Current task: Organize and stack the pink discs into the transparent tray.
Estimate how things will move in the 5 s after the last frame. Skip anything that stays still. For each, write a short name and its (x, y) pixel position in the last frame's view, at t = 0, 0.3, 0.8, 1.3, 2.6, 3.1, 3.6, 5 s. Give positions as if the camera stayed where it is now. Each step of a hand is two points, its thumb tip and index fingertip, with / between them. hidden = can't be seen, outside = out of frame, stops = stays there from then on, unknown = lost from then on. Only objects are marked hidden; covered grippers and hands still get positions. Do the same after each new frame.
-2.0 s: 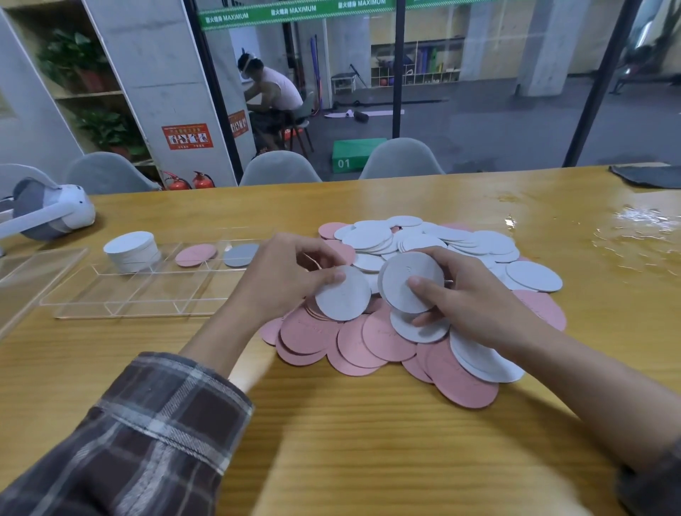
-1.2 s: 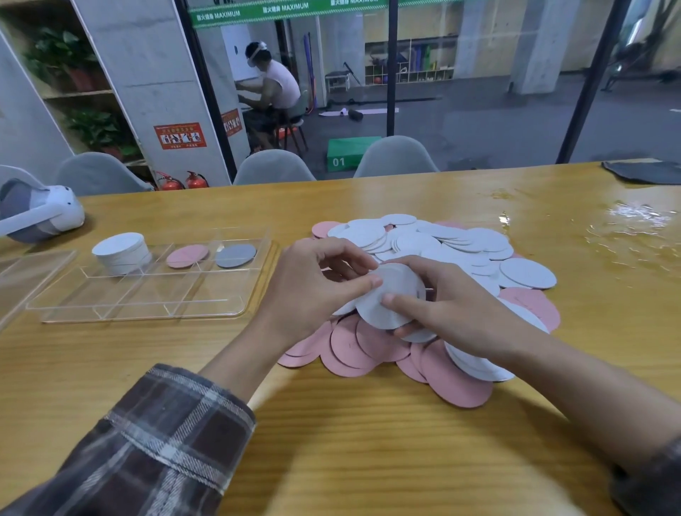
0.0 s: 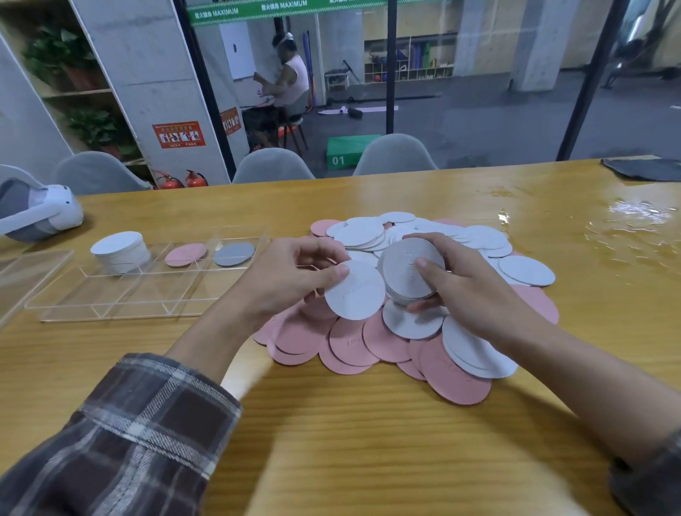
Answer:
stack of white paper discs: (412, 269) (408, 274) (411, 270) (414, 271) (460, 266) (457, 266) (452, 269) (470, 261)
white paper disc: (354, 290) (385, 279) hidden hidden hidden hidden hidden hidden
white paper disc: (413, 317) (413, 317) (413, 317) (413, 317) (415, 317) (409, 326) (392, 318) hidden
left hand: (345, 272)/(343, 268) (361, 274)/(356, 270) (354, 267)/(342, 274) (353, 292)/(345, 256) (436, 329)/(416, 293) (412, 336)/(408, 294) (392, 282)/(402, 269) (469, 338)/(451, 319)
right hand: (421, 256)/(401, 245) (410, 257)/(389, 252) (412, 261)/(401, 246) (417, 261)/(405, 247) (462, 261)/(451, 243) (460, 261)/(447, 240) (462, 256)/(442, 245) (471, 250)/(458, 231)

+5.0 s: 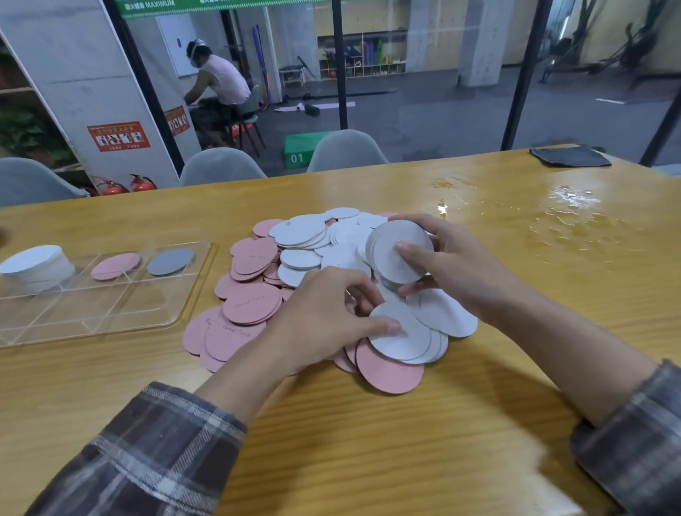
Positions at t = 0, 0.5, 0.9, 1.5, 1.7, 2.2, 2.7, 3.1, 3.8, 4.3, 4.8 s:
stack of white paper discs: (400, 252) (400, 259) (387, 264) (395, 256) (397, 257) (397, 261) (399, 262) (390, 267) (434, 232) (428, 240) (408, 257)
white paper disc: (399, 331) (377, 266) (385, 264) hidden hidden hidden hidden hidden hidden hidden hidden
white paper disc: hidden (408, 334) (408, 334) (385, 329) (371, 303) (375, 255) (379, 260) (379, 264) hidden hidden hidden
white paper disc: hidden hidden hidden hidden hidden hidden hidden hidden (446, 309) (410, 302) (401, 255)
left hand: (399, 327)/(383, 311) (355, 264)/(347, 263) (371, 261)/(351, 268) (380, 317)/(370, 310) (360, 288)/(352, 285) (347, 257)/(348, 253) (355, 269)/(358, 256) (351, 261)/(354, 248) (445, 304)/(432, 282) (402, 299)/(402, 275) (380, 251)/(374, 240)
right hand: (399, 242)/(388, 223) (398, 236)/(376, 238) (387, 258)/(371, 239) (397, 248)/(383, 234) (397, 248)/(382, 233) (402, 249)/(378, 237) (404, 242)/(378, 238) (388, 249)/(368, 247) (435, 221)/(422, 210) (431, 227)/(417, 216) (409, 225)/(387, 236)

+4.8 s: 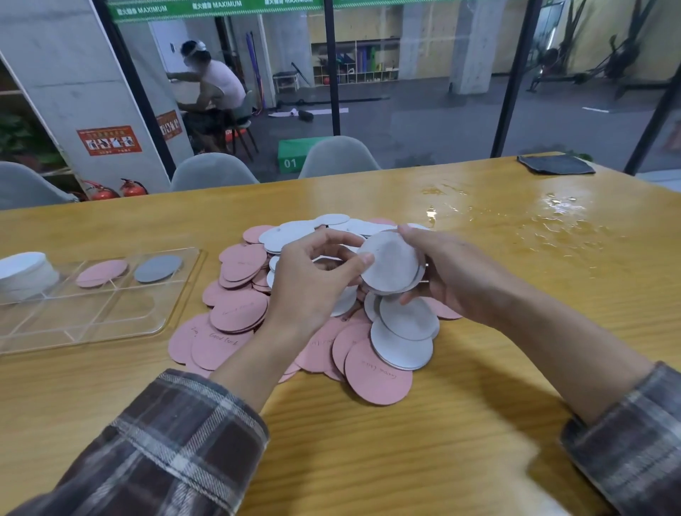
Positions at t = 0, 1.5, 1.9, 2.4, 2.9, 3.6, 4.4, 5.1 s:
stack of white paper discs: (396, 264) (392, 260) (393, 263) (402, 258) (406, 261) (403, 261) (407, 251) (405, 253)
white paper disc: (409, 315) (387, 257) hidden hidden hidden hidden hidden hidden
white paper disc: (401, 340) (401, 340) (401, 340) (385, 337) (375, 268) (384, 263) hidden hidden
white paper disc: hidden hidden hidden (401, 341) (401, 341) (401, 341) (402, 341) (380, 287)
left hand: (368, 258)/(362, 247) (366, 262)/(357, 276) (381, 272)/(366, 284) (386, 326)/(380, 309) (356, 248)/(359, 248) (363, 264)/(357, 245) (399, 335)/(382, 317) (366, 268)/(366, 270)
right hand: (397, 232)/(375, 243) (393, 243)/(375, 243) (392, 251)/(377, 239) (402, 246)/(387, 236) (400, 246)/(381, 238) (403, 238)/(381, 241) (403, 243)/(388, 235) (407, 243)/(389, 236)

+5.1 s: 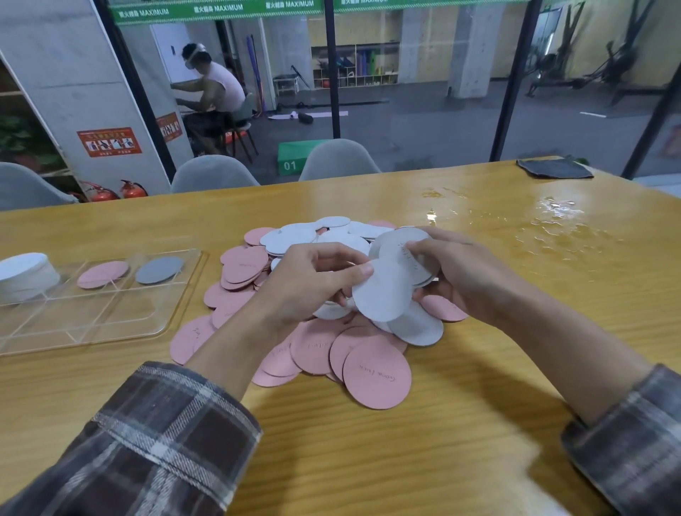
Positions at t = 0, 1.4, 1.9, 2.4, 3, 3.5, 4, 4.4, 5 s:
stack of white paper discs: (406, 255) (393, 270) (396, 263) (407, 249) (403, 254) (401, 255) (396, 267) (393, 262) (404, 254)
white paper disc: (382, 289) (394, 266) hidden hidden hidden hidden hidden hidden hidden
white paper disc: (415, 322) (415, 322) (415, 322) (415, 322) (407, 323) (404, 322) (387, 269) (393, 259) hidden
left hand: (368, 271)/(368, 272) (372, 271)/(366, 258) (376, 262)/(374, 241) (413, 330)/(399, 314) (413, 338)/(389, 302) (381, 318)/(387, 298) (361, 264)/(357, 252) (375, 263)/(360, 273) (369, 318)/(362, 303)
right hand: (408, 246)/(391, 239) (391, 253)/(375, 256) (397, 243)/(383, 234) (408, 241)/(400, 226) (404, 246)/(394, 230) (401, 245)/(398, 221) (393, 243)/(378, 244) (394, 256)/(384, 235) (403, 250)/(397, 229)

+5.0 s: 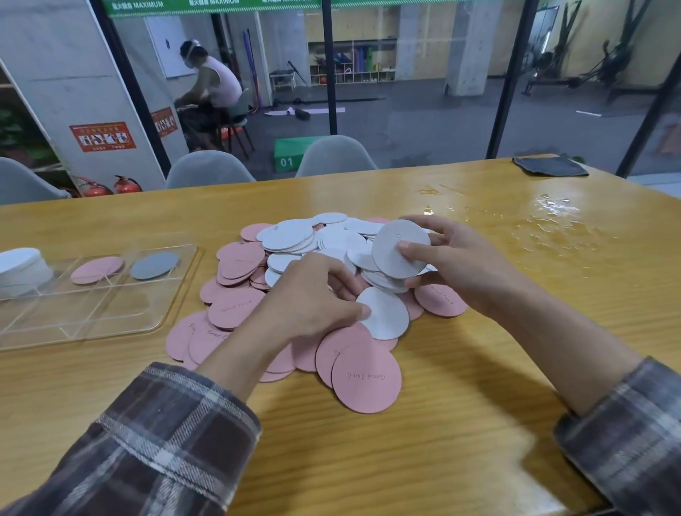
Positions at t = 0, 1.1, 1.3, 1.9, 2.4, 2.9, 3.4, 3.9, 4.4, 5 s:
stack of white paper discs: (401, 250) (387, 266) (385, 268) (389, 261) (383, 259) (379, 258) (382, 260) (364, 279) (379, 265) (379, 266)
white paper disc: (381, 313) (386, 262) (386, 265) hidden hidden hidden hidden hidden hidden hidden
white paper disc: hidden hidden hidden hidden (326, 295) (320, 296) (327, 286) (357, 279) hidden hidden
left hand: (366, 313)/(359, 299) (366, 258)/(354, 252) (369, 261)/(356, 255) (369, 260)/(375, 247) (349, 256)/(347, 247) (324, 302)/(312, 273) (315, 268)/(319, 264) (336, 266)/(333, 260) (325, 290)/(305, 277) (310, 287)/(308, 281)
right hand: (400, 245)/(395, 224) (384, 250)/(368, 245) (383, 262)/(370, 243) (386, 251)/(380, 223) (381, 249)/(374, 226) (379, 252)/(373, 226) (377, 249)/(367, 224) (364, 259)/(346, 246) (375, 259)/(366, 233) (381, 255)/(366, 235)

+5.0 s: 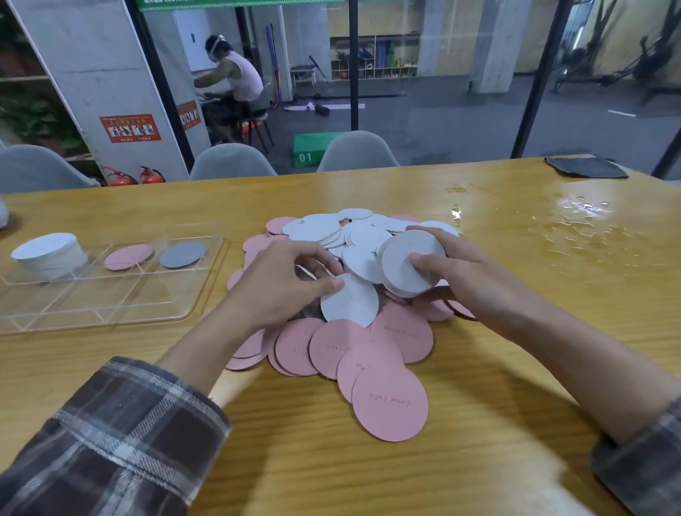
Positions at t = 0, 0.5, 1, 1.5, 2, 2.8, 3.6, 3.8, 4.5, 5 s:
stack of white paper discs: (411, 264) (407, 270) (400, 272) (412, 262) (414, 262) (404, 274) (396, 276) (405, 267) (411, 265) (412, 264)
white paper disc: (349, 301) (382, 271) (400, 266) hidden hidden hidden hidden hidden hidden hidden
white paper disc: (365, 263) (363, 269) (362, 274) (361, 279) (349, 277) (376, 276) (397, 270) hidden hidden hidden
white paper disc: hidden hidden hidden hidden hidden hidden hidden (351, 288) (353, 276) (353, 273)
left hand: (338, 283)/(337, 277) (358, 269)/(355, 253) (379, 265)/(367, 257) (364, 288)/(349, 262) (334, 268)/(337, 251) (359, 267)/(369, 255) (382, 268)/(375, 254) (353, 258)/(353, 261) (341, 260)/(337, 255) (342, 257)/(341, 257)
right hand: (414, 253)/(398, 232) (411, 252)/(388, 243) (403, 253)/(384, 250) (413, 242)/(398, 229) (414, 237)/(399, 221) (407, 256)/(385, 254) (399, 254)/(377, 251) (411, 245)/(391, 238) (417, 238)/(397, 226) (415, 239)/(396, 230)

